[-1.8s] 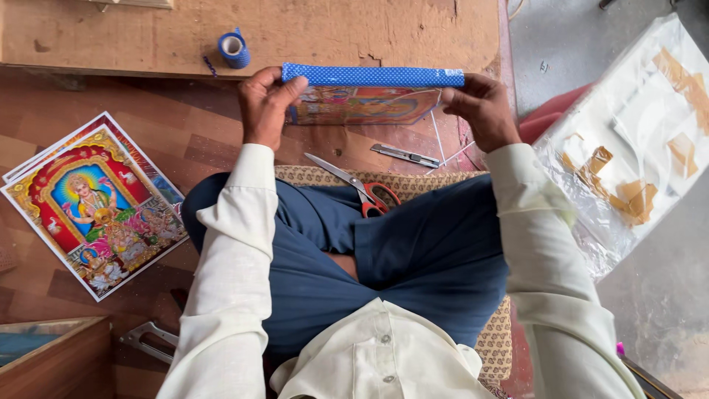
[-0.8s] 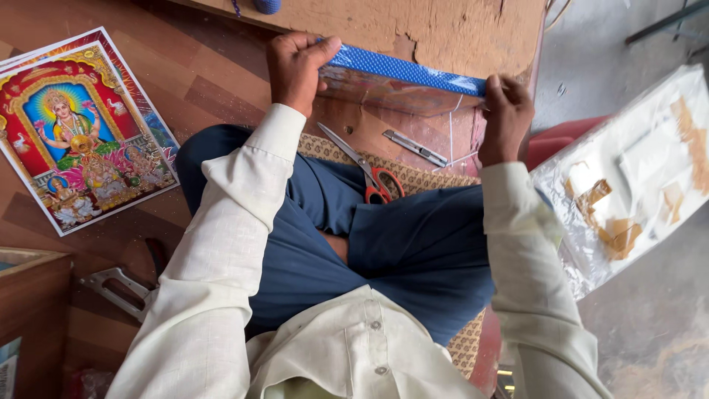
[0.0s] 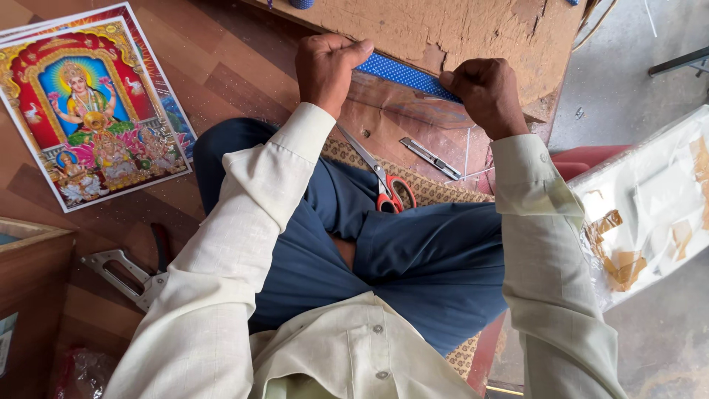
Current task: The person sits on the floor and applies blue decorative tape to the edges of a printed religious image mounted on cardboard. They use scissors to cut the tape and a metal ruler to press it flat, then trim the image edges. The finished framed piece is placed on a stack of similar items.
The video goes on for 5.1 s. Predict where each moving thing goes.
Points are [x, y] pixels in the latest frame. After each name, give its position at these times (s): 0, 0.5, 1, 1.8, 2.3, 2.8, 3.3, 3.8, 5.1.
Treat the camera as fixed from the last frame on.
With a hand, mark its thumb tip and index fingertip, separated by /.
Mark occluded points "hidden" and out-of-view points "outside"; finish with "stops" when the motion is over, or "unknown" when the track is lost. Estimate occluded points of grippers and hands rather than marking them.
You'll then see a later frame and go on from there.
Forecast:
blue-bordered deity picture with golden arch and blue center: [410, 94] [408, 94] [420, 96] [413, 89] [406, 89] [391, 79] [373, 80] [375, 88] [416, 85]
left hand: [368, 41]/[367, 51] [359, 32]/[354, 16] [410, 80]/[424, 75] [368, 54]/[342, 22] [347, 29]/[343, 37] outside [296, 6]/[295, 2] [294, 3]/[296, 2] outside
right hand: [444, 77]/[453, 87] [436, 70]/[444, 77] [451, 67]/[451, 64] [476, 91]/[506, 79] [508, 89]/[498, 84] [526, 85]/[495, 87] [463, 98]/[476, 86] [464, 100]/[457, 107] outside

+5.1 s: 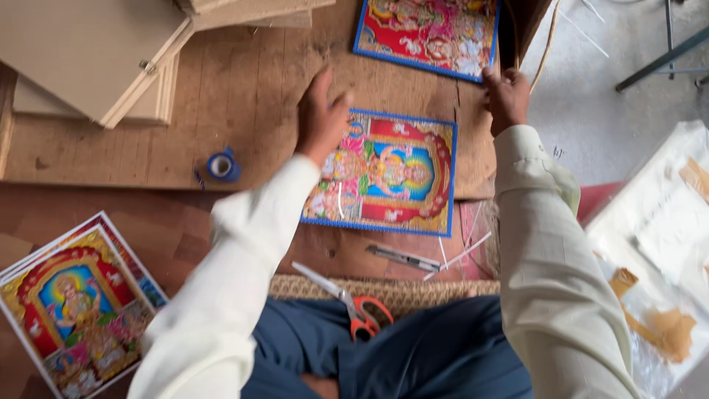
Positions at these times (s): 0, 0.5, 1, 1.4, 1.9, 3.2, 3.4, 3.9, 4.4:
blue-bordered red deity picture with cardboard back: [428, 31] [441, 51] [467, 113] [460, 113] [402, 207] [381, 170] [382, 169] [399, 141] [443, 29]
left hand: [349, 91]/[327, 62] [382, 71]/[380, 68] [370, 90]/[372, 87] [371, 88]/[362, 110] [441, 267]/[434, 220] [314, 207]/[311, 177] [317, 205]/[306, 171] [317, 167]/[314, 156] [368, 71]/[378, 60]
right hand: [483, 60]/[493, 62] [505, 75]/[497, 82] [521, 166]/[514, 156] [490, 154]/[501, 134] [463, 172]/[448, 168] [428, 221]/[449, 190] [430, 219]/[452, 187] [475, 172]/[465, 169] [499, 68]/[498, 62]

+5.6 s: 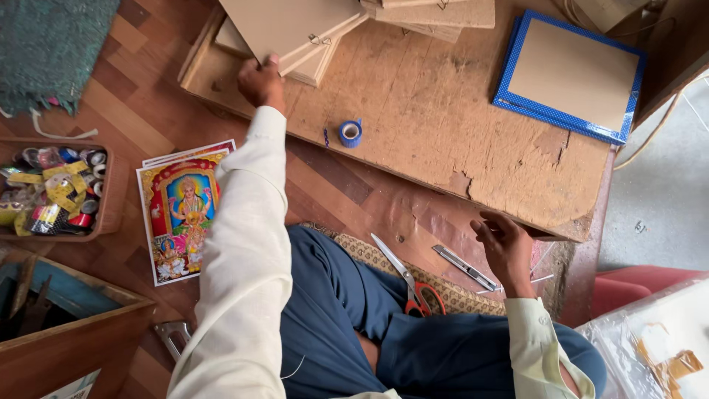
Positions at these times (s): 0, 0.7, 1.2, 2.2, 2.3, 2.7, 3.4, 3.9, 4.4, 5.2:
plain tan backing board with metal hanger: [290, 22] [336, 91] [468, 146] [444, 164] stops
white-bordered Lakshmi paper print: [186, 217] [186, 217] [186, 217] [186, 217] [186, 217] [198, 203] [188, 152] [462, 187] [436, 185] [428, 175]
orange-handled scissors: [410, 280] [410, 280] [410, 280] [410, 280] [410, 280] [410, 280] [410, 280] [410, 280] [410, 280] [418, 293]
left hand: [274, 51]/[270, 59] [227, 111]/[226, 79] [407, 194]/[402, 173] [348, 216]/[321, 193] [292, 212]/[257, 194] [204, 219]/[158, 229] [202, 185]/[200, 171] [405, 154]/[402, 150] [417, 233]/[409, 224] [417, 224]/[418, 222]
right hand: [475, 224]/[483, 216] [464, 224]/[532, 186] [484, 220]/[475, 216] [502, 228]/[518, 224] [498, 230]/[514, 223] [488, 231]/[496, 229] [418, 268]/[426, 255] [512, 249]/[485, 229] [472, 247]/[471, 242] [421, 294]/[433, 282]

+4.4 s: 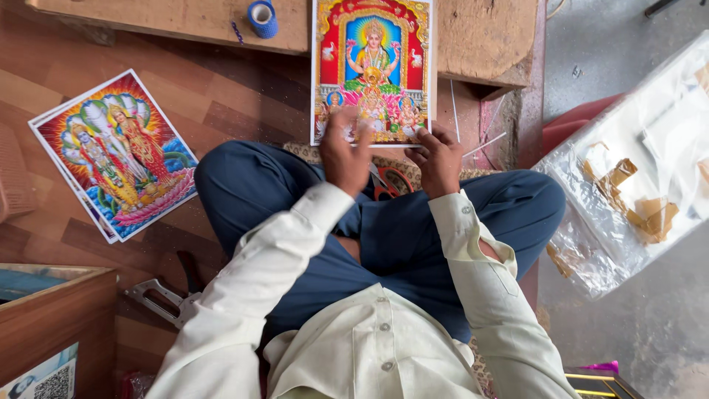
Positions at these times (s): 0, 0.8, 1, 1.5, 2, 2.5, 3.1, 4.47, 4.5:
white-bordered Lakshmi paper print: [372, 69] [359, 61] [359, 58] [360, 77] [364, 90] [364, 91] [381, 86] [392, 92] [392, 92]
orange-handled scissors: [382, 181] [383, 187] [394, 206] [406, 185] [406, 187] [406, 188] [416, 178] [431, 165] [432, 165]
left hand: [364, 125]/[354, 118] [364, 121]/[365, 119] [367, 121]/[366, 118] [396, 131]/[394, 128] [399, 140]/[399, 135] [399, 141]/[398, 139] [409, 150]/[409, 148] [414, 164]/[412, 156] [414, 164]/[413, 158]
right hand: [424, 130]/[423, 127] [386, 191]/[395, 177] [408, 205]/[388, 214] [406, 195]/[392, 192] [402, 198]/[395, 188] [397, 201]/[394, 191] [409, 188]/[401, 181] [427, 171]/[418, 183] [426, 171]/[418, 183]

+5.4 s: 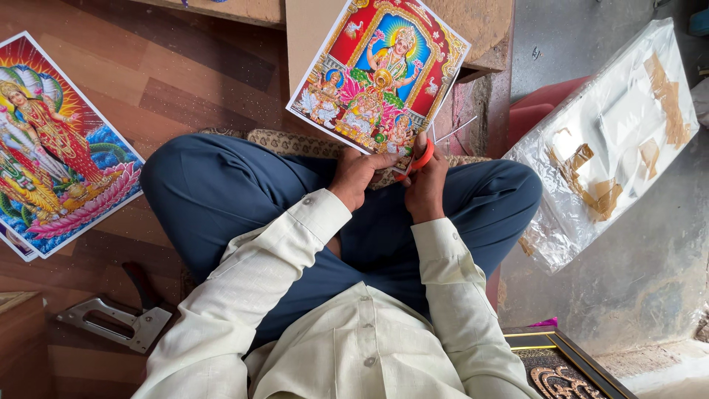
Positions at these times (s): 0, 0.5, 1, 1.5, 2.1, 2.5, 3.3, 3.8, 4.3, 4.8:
white-bordered Lakshmi paper print: [378, 76] [382, 82] [384, 85] [345, 52] [350, 69] [353, 70] stops
orange-handled scissors: [428, 127] [439, 117] [451, 106] [450, 131] [417, 167] [402, 194] [398, 183] [398, 186] [404, 170] [413, 153]
left hand: [395, 158]/[390, 144] [396, 158]/[391, 136] [394, 163]/[388, 145] [308, 111]/[305, 108] [326, 102]/[326, 97] [390, 130]/[389, 126] [393, 129]/[390, 126] [393, 132]/[391, 129] [392, 135]/[390, 132] [392, 142]/[390, 144]
right hand: [428, 132]/[417, 148] [436, 121]/[426, 133] [448, 113]/[433, 121] [441, 128]/[432, 134] [414, 178]/[398, 172] [407, 205]/[381, 201] [393, 193]/[379, 188] [386, 199]/[379, 188] [407, 179]/[383, 177] [413, 160]/[393, 173]

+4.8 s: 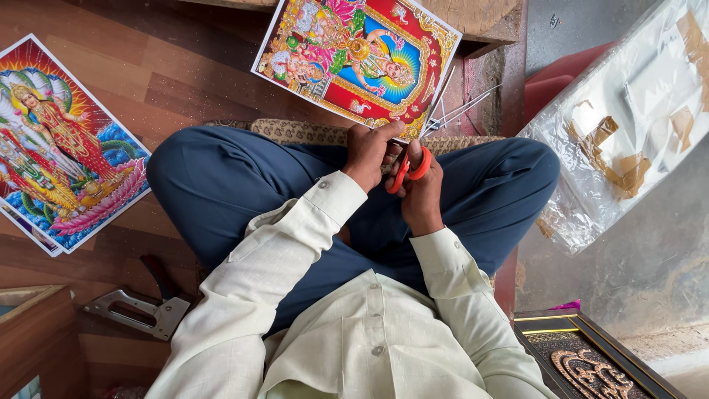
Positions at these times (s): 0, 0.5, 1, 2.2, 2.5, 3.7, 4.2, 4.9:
white-bordered Lakshmi paper print: [358, 55] [357, 57] [362, 59] [361, 55] [358, 29] [336, 52] [336, 55] [353, 54]
orange-handled scissors: [421, 135] [418, 138] [429, 127] [438, 112] [446, 119] [393, 164] [393, 163] [399, 159]
left hand: [399, 124]/[397, 127] [398, 123]/[395, 125] [399, 127]/[398, 125] [395, 128]/[390, 121] [329, 93]/[326, 85] [378, 107]/[377, 102] [378, 110]/[378, 107] [387, 117]/[386, 114]
right hand: [420, 142]/[401, 156] [413, 145]/[403, 157] [428, 130]/[409, 141] [433, 115]/[421, 123] [436, 115]/[430, 120] [388, 174]/[376, 169] [385, 174]/[377, 170] [392, 164]/[382, 161]

